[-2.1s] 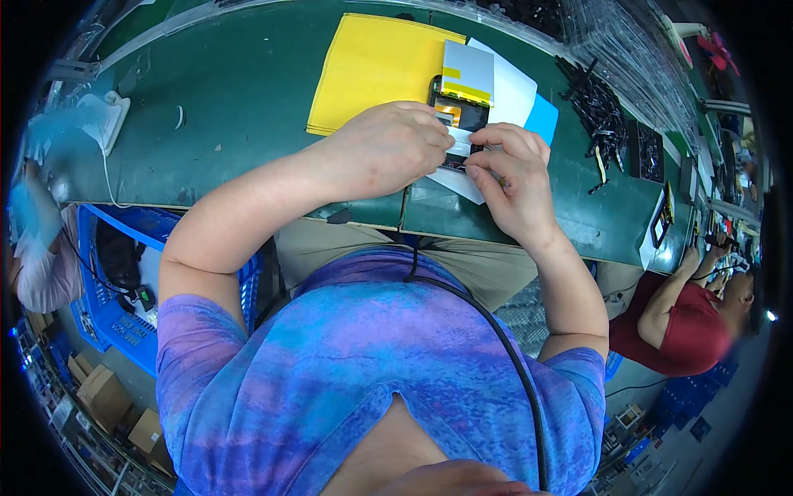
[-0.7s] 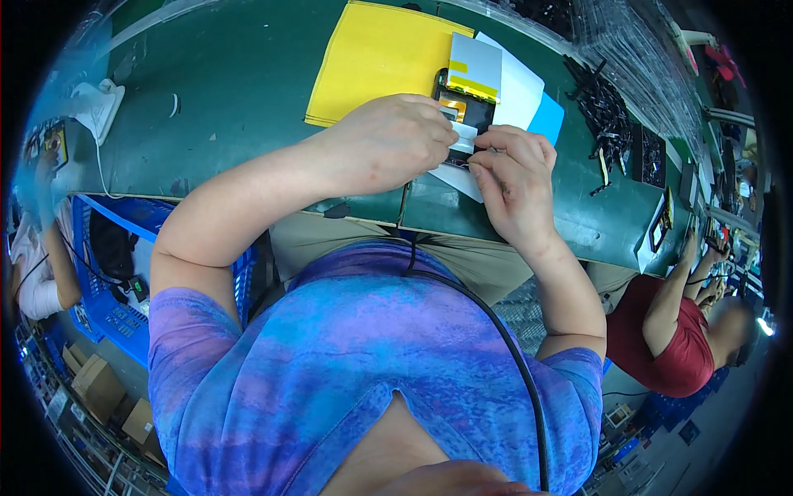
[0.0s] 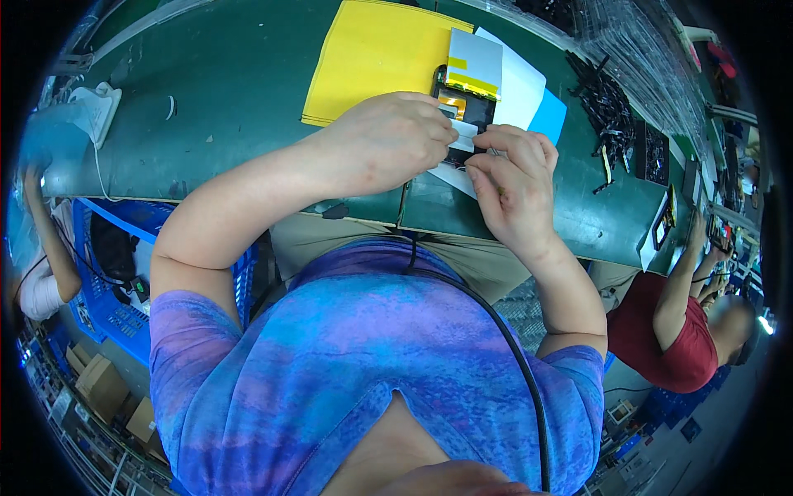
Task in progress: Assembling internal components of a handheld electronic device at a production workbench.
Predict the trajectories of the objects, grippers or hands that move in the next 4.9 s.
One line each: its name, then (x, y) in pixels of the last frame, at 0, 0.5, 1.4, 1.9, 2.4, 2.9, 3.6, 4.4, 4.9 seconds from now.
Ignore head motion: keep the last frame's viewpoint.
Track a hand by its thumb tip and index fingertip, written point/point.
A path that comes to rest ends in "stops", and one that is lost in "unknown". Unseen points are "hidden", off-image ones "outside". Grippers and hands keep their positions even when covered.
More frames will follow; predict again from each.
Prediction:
black handheld device with silver battery: (466, 108) (466, 107) (468, 109) (468, 108) (466, 101) (468, 102) (477, 89) (673, 217) (667, 229)
white protective sheet: (519, 87) (519, 87) (519, 87) (519, 87) (519, 87) (519, 87) (523, 99) (658, 222) hidden
right hand: (476, 170)/(478, 166) (480, 169)/(480, 162) (476, 179)/(474, 164) (477, 178)/(473, 166) (473, 173)/(476, 166) (517, 138)/(537, 128) (491, 100)/(505, 78) (666, 226)/(684, 225) (666, 226)/(669, 223)

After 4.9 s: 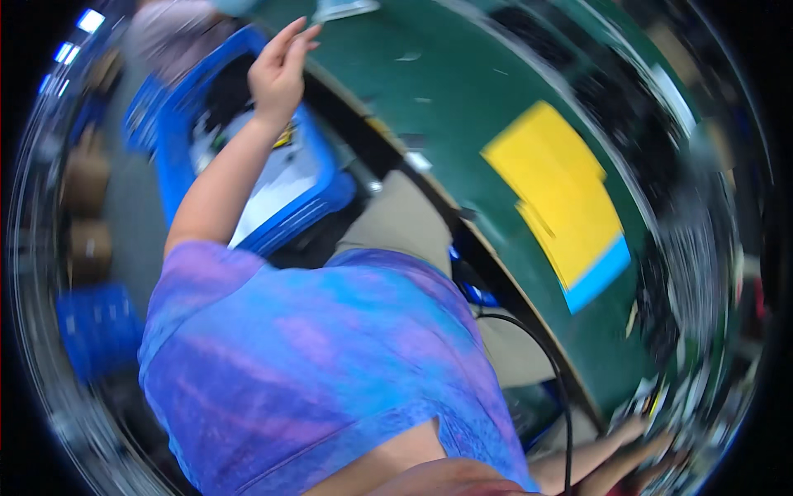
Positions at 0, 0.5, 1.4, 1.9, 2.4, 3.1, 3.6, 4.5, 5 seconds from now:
black handheld device with silver battery: hidden (284, 141) (392, 96) (577, 199) (570, 203) (568, 205) (569, 221) (566, 216) (565, 208)
white protective sheet: hidden (300, 141) (394, 60) (562, 222) (570, 200) (558, 201) (575, 196) (568, 216) (554, 238)
left hand: (301, 42)/(303, 21) (269, 163)/(276, 119) (406, 132)/(396, 63) (568, 207)/(585, 137) (541, 224)/(584, 183) (551, 212)/(588, 162) (541, 233)/(592, 193) (579, 181)/(589, 163) (560, 146)/(572, 141)
right hand: (641, 414)/(644, 414) (655, 418)/(671, 437) (563, 210)/(578, 177) (585, 194)/(602, 179) (586, 228)/(594, 218) (565, 249)/(579, 220) (557, 257)/(577, 216) (550, 257)/(556, 213) (569, 213)/(587, 179)

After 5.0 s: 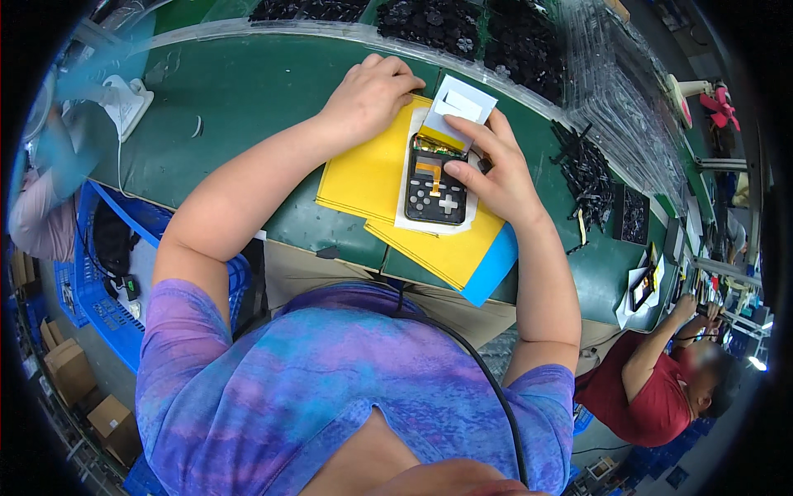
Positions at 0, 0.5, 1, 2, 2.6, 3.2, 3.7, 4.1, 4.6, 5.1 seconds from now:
black handheld device with silver battery: (440, 167) (436, 176) (438, 180) (452, 161) (450, 155) stops
black rubber button pad: hidden (440, 120) (450, 154) (439, 184) (436, 191) (436, 181) hidden hidden hidden hidden
black rubber button strip: hidden hidden hidden hidden hidden (564, 138) (553, 128) (559, 141) (481, 165) (451, 167)
left hand: (405, 96)/(417, 82) (421, 132)/(426, 131) (430, 165)/(432, 159) (411, 218)/(418, 205) (419, 217)/(424, 206) (419, 206)/(433, 194) (419, 207)/(434, 194) (419, 205)/(436, 189) (417, 206)/(427, 193) (414, 205)/(425, 192)
right hand: (448, 170)/(449, 122) (459, 160)/(474, 119) (453, 167)/(463, 145) (456, 185)/(459, 176) (443, 188)/(450, 187) (558, 163)/(557, 152) (580, 133)/(574, 123) (574, 132)/(569, 131) (484, 173)/(482, 162) (458, 173)/(460, 171)

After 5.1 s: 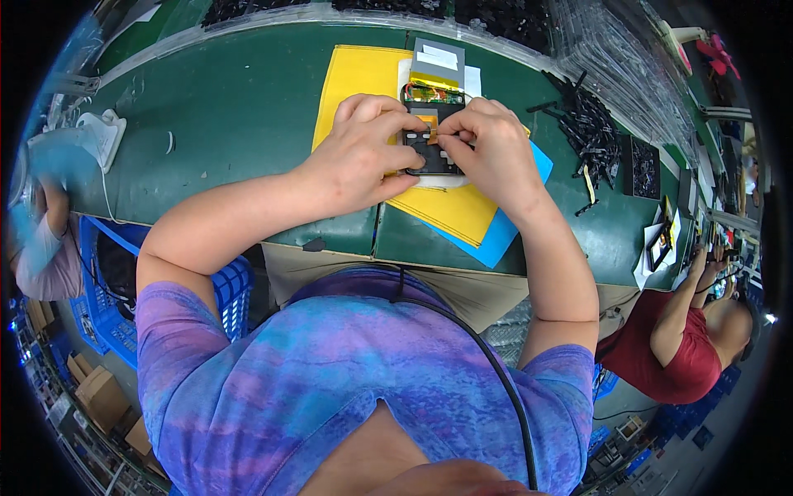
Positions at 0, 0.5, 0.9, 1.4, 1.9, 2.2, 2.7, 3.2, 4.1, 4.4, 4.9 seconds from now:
black handheld device with silver battery: (434, 120) (435, 119) (434, 119) (440, 118) (438, 114) (436, 110) (435, 110) (439, 112) (440, 104) (433, 97) (431, 103)
black rubber button pad: hidden hidden hidden hidden hidden (498, 26) (453, 145) (450, 149) (447, 144) (441, 145) (430, 147)
left hand: (402, 182)/(411, 166) (406, 184)/(417, 167) (406, 180)/(419, 161) (406, 181)/(421, 162) (408, 181)/(418, 164) (411, 178)/(415, 163) (409, 173)/(415, 159) (398, 166)/(410, 156) (395, 154)/(410, 143) (391, 143)/(403, 138) (379, 156)/(393, 136)
right hand: (445, 141)/(447, 138) (428, 139)/(429, 131) (432, 132)/(430, 126) (478, 146)/(463, 140) (500, 52)/(496, 39) (494, 20)/(500, 12) (460, 146)/(459, 135) (459, 147)/(461, 140) (467, 167)/(454, 141) (450, 158)/(446, 144) (425, 167)/(431, 161)

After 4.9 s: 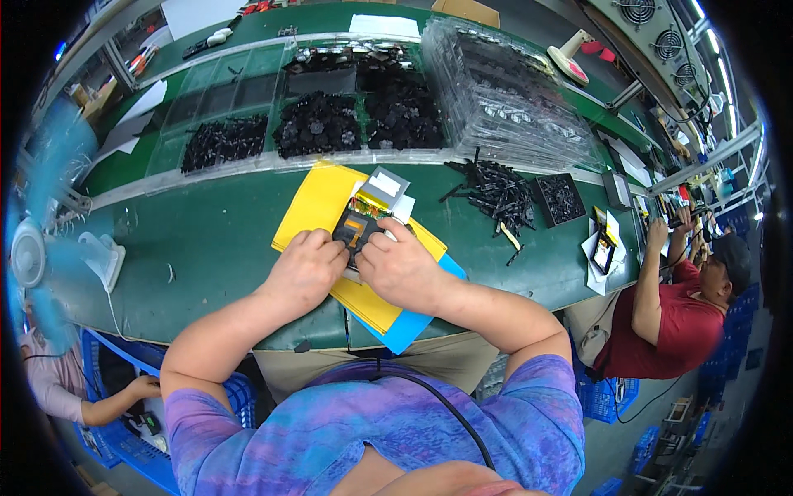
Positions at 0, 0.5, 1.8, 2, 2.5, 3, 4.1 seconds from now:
black handheld device with silver battery: (363, 222) (368, 229) (367, 234) (363, 237) (366, 236) (364, 235) (360, 242)
white protective sheet: (398, 213) (393, 245) stops
black and white circuit board: hidden hidden (472, 43) (462, 40) (495, 75) (499, 118) (499, 118)
left hand: (336, 272)/(343, 254) (344, 285)/(345, 263) (350, 293)/(344, 267) (347, 296)/(340, 268) (347, 294)/(344, 266) (347, 293)/(342, 266) (344, 289)/(338, 270)
right hand: (371, 272)/(374, 265) (535, 67)/(538, 71) (468, 36)/(495, 36) (458, 42)/(475, 40) (506, 70)/(507, 66) (538, 63)/(552, 73) (501, 43)/(522, 54)

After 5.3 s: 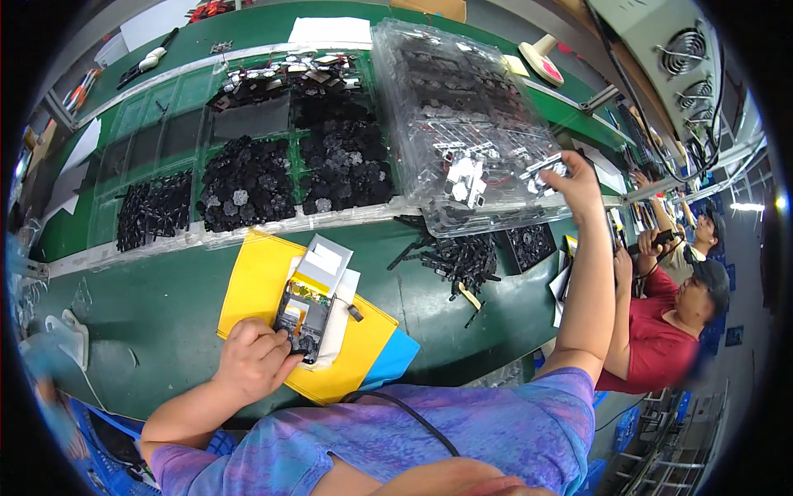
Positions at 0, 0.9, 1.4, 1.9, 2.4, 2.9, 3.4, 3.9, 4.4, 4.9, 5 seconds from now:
black handheld device with silver battery: (305, 308) (306, 309) (306, 309) (309, 310) (311, 305) (303, 307) (297, 326) (297, 326) (298, 339) (302, 302) (299, 308)
white protective sheet: (335, 326) (335, 326) (335, 326) (335, 326) (338, 325) (319, 348) (292, 408) (292, 408) (292, 408) (305, 367) (304, 372)
stack of yellow and blue cloths: (310, 324) (310, 324) (310, 324) (310, 324) (314, 325) (304, 349) (295, 389) (295, 389) (295, 389) (318, 360) (313, 362)
black and white circuit board: (544, 175) hidden hidden hidden (440, 294) (411, 317) stops
black and white circuit board: hidden hidden (481, 60) (488, 64) (452, 266) (401, 262) (293, 279) (276, 306) (276, 316) (243, 297) (242, 297)
left hand: (294, 360)/(289, 346) (295, 362)/(289, 349) (295, 362)/(288, 349) (296, 363)/(290, 350) (309, 364)/(291, 343) (302, 357)/(285, 339) (278, 324)/(254, 296) (276, 325)/(279, 322) (284, 324)/(284, 303) (247, 291)/(244, 279) (249, 290)/(243, 280)
right hand: (541, 173)/(547, 157) (493, 80)/(513, 80) (482, 57)/(489, 66) (485, 57)/(491, 59) (443, 275)/(450, 259) (419, 264)/(413, 270) (315, 287)/(319, 280) (309, 303)/(321, 285) (299, 322)/(294, 323) (334, 319)/(328, 313) (330, 328)/(325, 322)

